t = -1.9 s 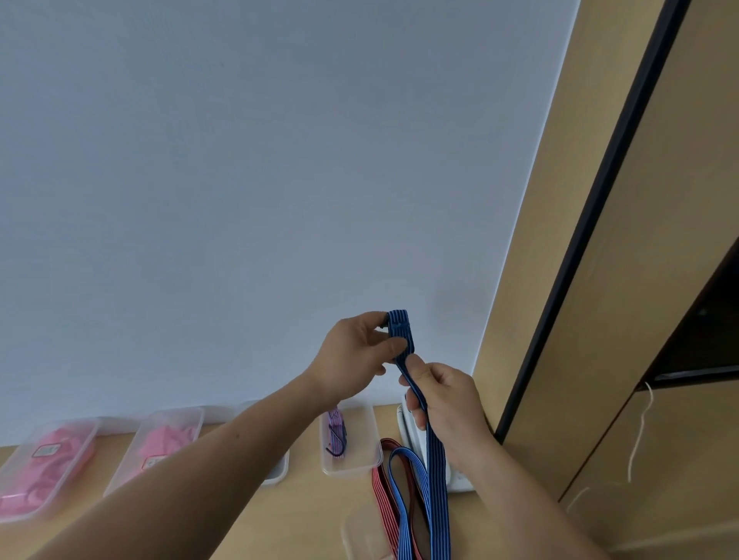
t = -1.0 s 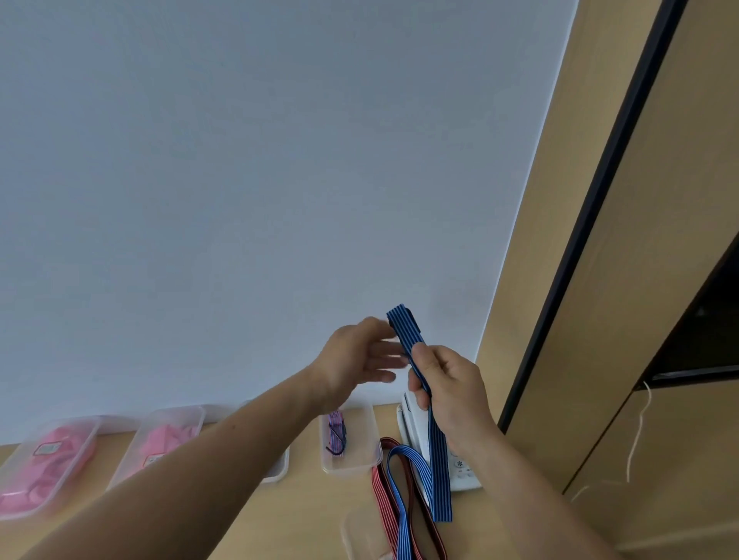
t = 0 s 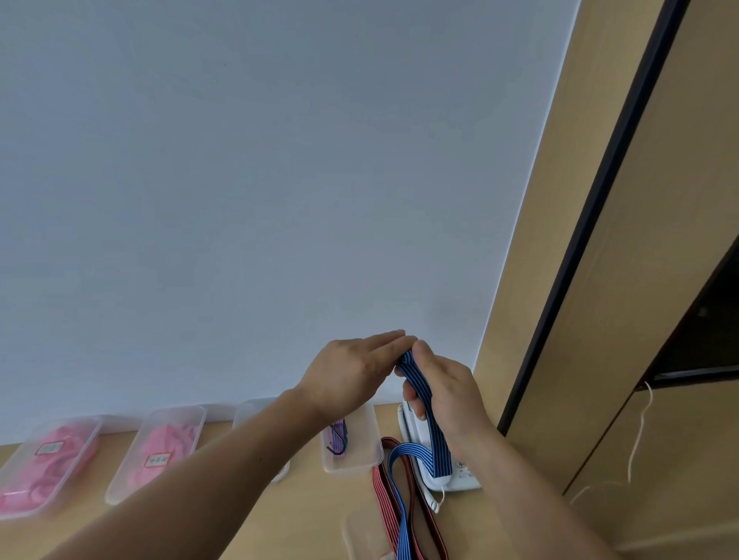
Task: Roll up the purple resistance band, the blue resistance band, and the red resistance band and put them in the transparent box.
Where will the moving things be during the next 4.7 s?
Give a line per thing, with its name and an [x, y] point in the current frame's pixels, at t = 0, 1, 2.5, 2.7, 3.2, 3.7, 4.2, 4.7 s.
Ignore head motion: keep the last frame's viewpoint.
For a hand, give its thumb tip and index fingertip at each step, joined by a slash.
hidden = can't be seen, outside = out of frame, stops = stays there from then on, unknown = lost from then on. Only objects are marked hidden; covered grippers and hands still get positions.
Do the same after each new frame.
blue striped resistance band: [425, 395] [431, 395] [423, 378] [418, 364] [405, 362] [418, 369] [403, 331] [405, 337]
left hand: [385, 352]/[414, 344] [394, 353]/[410, 326] [377, 357]/[404, 324] [383, 343]/[398, 303] [397, 332]/[402, 326] [389, 349]/[414, 329] [404, 336]/[413, 345] [400, 345]/[400, 314]
right hand: [418, 341]/[394, 376] [427, 341]/[400, 375] [422, 328]/[395, 364] [424, 330]/[400, 360] [412, 343]/[396, 379] [422, 329]/[397, 373] [406, 346]/[396, 373] [408, 352]/[396, 383]

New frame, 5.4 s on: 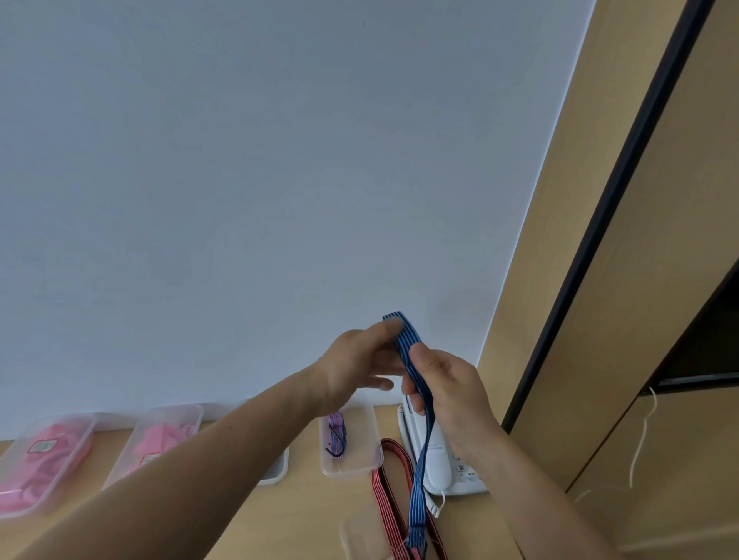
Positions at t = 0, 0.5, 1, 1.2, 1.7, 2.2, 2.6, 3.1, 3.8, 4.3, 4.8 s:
blue striped resistance band: [409, 346] [409, 342] [419, 345] [415, 367] [410, 343] [405, 329] [414, 355] [414, 340] [413, 347] [415, 375] [356, 353]
left hand: [400, 326]/[415, 352] [410, 322]/[412, 320] [409, 350]/[416, 314] [395, 355]/[410, 328] [399, 333]/[415, 347] [404, 338]/[401, 305] [391, 357]/[405, 324] [388, 326]/[400, 342] [407, 362]/[414, 328] [388, 376]/[415, 349] [359, 356]/[358, 354]
right hand: [415, 343]/[401, 372] [421, 341]/[403, 376] [437, 328]/[404, 375] [427, 333]/[399, 381] [414, 351]/[404, 379] [415, 356]/[404, 383] [435, 337]/[404, 379] [428, 342]/[409, 367] [409, 376]/[395, 380] [421, 355]/[396, 366] [340, 380]/[367, 336]

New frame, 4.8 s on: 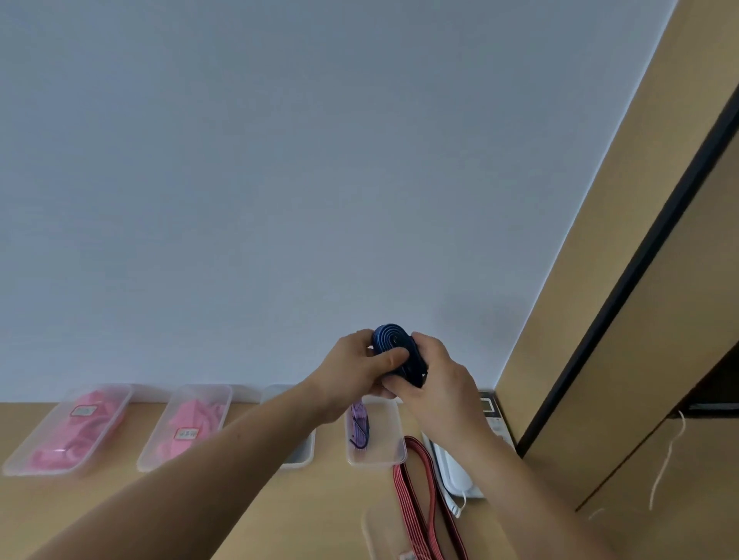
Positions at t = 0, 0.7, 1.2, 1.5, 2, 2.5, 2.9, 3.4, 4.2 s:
blue striped resistance band: [398, 349] [318, 384] [316, 370] [330, 383] [383, 391] [368, 407] [372, 417] [379, 420] [383, 428]
left hand: [402, 352]/[399, 350] [322, 373]/[337, 373] [309, 357]/[327, 360] [325, 375]/[343, 377] [362, 416]/[362, 389] [365, 423]/[363, 408] [363, 438]/[368, 400] [367, 431]/[371, 394] [400, 482]/[403, 466]
right hand: [383, 373]/[408, 333] [321, 366]/[324, 358] [324, 350]/[323, 347] [333, 377]/[328, 358] [385, 383]/[389, 374] [372, 406]/[375, 403] [377, 438]/[384, 420] [383, 425]/[380, 405] [422, 535]/[435, 532]

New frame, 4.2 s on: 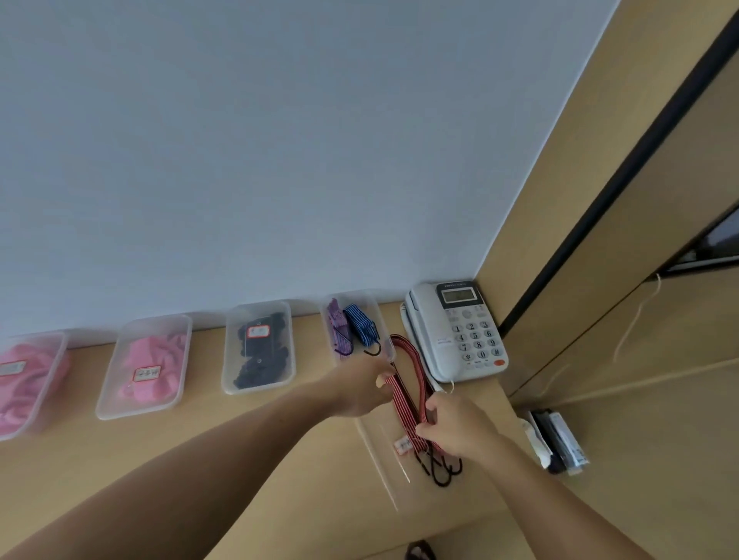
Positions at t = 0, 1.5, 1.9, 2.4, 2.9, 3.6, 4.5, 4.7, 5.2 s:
red striped resistance band: [410, 410] [439, 384] [438, 392] [435, 386] [445, 382] [453, 337] [466, 342] [472, 336] [475, 334]
left hand: [392, 384]/[393, 367] [428, 344]/[427, 351] [412, 327]/[419, 333] [428, 325]/[435, 329] [440, 330]/[436, 320] [440, 249]/[420, 259] [431, 237]/[421, 236] [435, 253]/[432, 257] [441, 244]/[450, 243]
right hand: [417, 424]/[429, 418] [435, 317]/[431, 331] [431, 384]/[422, 366] [432, 383]/[432, 375] [442, 330]/[445, 314] [448, 275]/[441, 294] [460, 250]/[435, 288] [486, 231]/[433, 279] [472, 249]/[452, 277]

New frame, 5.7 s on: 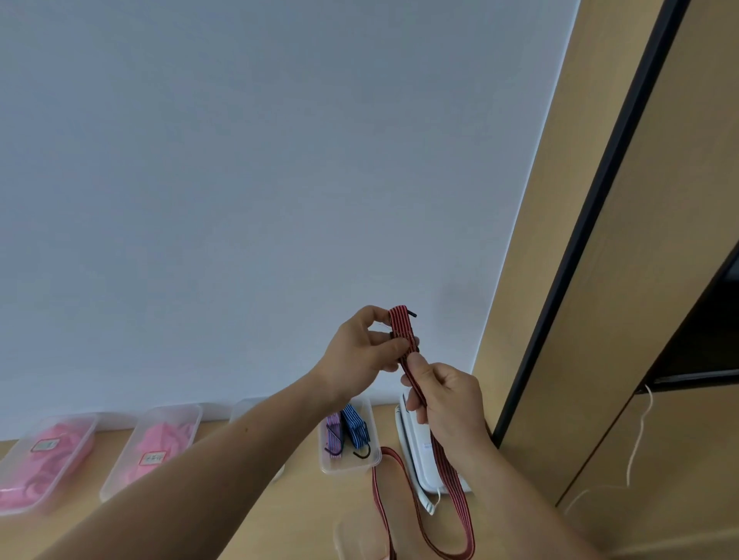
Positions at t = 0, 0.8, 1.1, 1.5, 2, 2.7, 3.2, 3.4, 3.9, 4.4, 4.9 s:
red striped resistance band: [430, 427] [430, 419] [427, 408] [423, 400] [427, 395] [417, 388] [414, 381] [412, 374] [419, 386] [407, 354] [398, 342]
left hand: [404, 343]/[398, 325] [388, 355]/[401, 336] [407, 334]/[417, 356] [402, 339]/[412, 340] [405, 348]/[415, 330] [409, 333]/[420, 352] [395, 327]/[404, 326] [393, 332]/[401, 318] [378, 349]/[409, 327] [404, 341]/[411, 337] [390, 330]/[393, 314]
right hand: [413, 354]/[403, 385] [420, 343]/[401, 373] [415, 344]/[404, 373] [416, 351]/[404, 382] [431, 330]/[401, 374] [407, 348]/[395, 365] [409, 355]/[400, 373] [414, 353]/[400, 373] [415, 340]/[395, 367] [406, 353]/[404, 375] [411, 355]/[401, 378]

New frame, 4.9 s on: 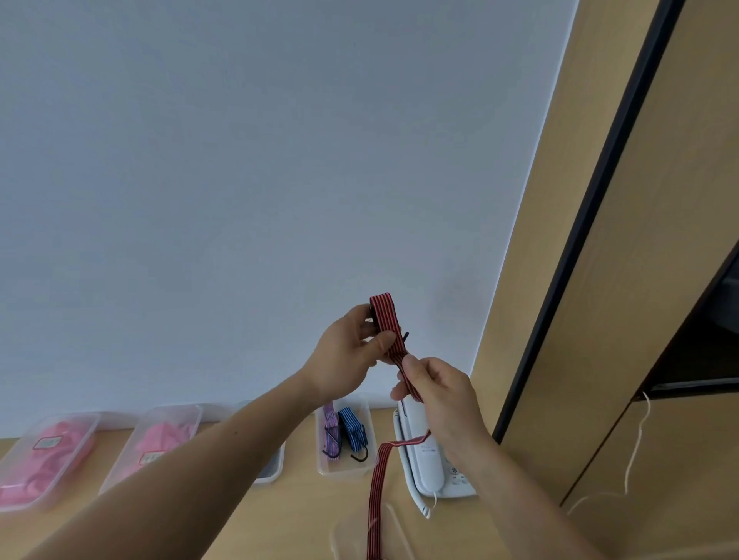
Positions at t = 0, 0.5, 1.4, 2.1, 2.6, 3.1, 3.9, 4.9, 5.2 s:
red striped resistance band: [395, 344] [416, 376] [389, 327] [409, 369] [405, 340] [394, 329] [409, 362] [400, 335] [404, 349]
left hand: [388, 332]/[390, 316] [379, 351]/[403, 328] [387, 313]/[392, 306] [381, 355]/[396, 324] [386, 335]/[387, 311] [394, 336]/[395, 313] [381, 360]/[404, 326] [400, 342]/[396, 310] [385, 356]/[396, 321]
right hand: [407, 357]/[397, 379] [423, 334]/[389, 372] [400, 359]/[384, 368] [418, 331]/[386, 373] [420, 335]/[394, 361] [403, 353]/[396, 381] [423, 332]/[391, 374] [410, 351]/[395, 380] [419, 332]/[397, 375]

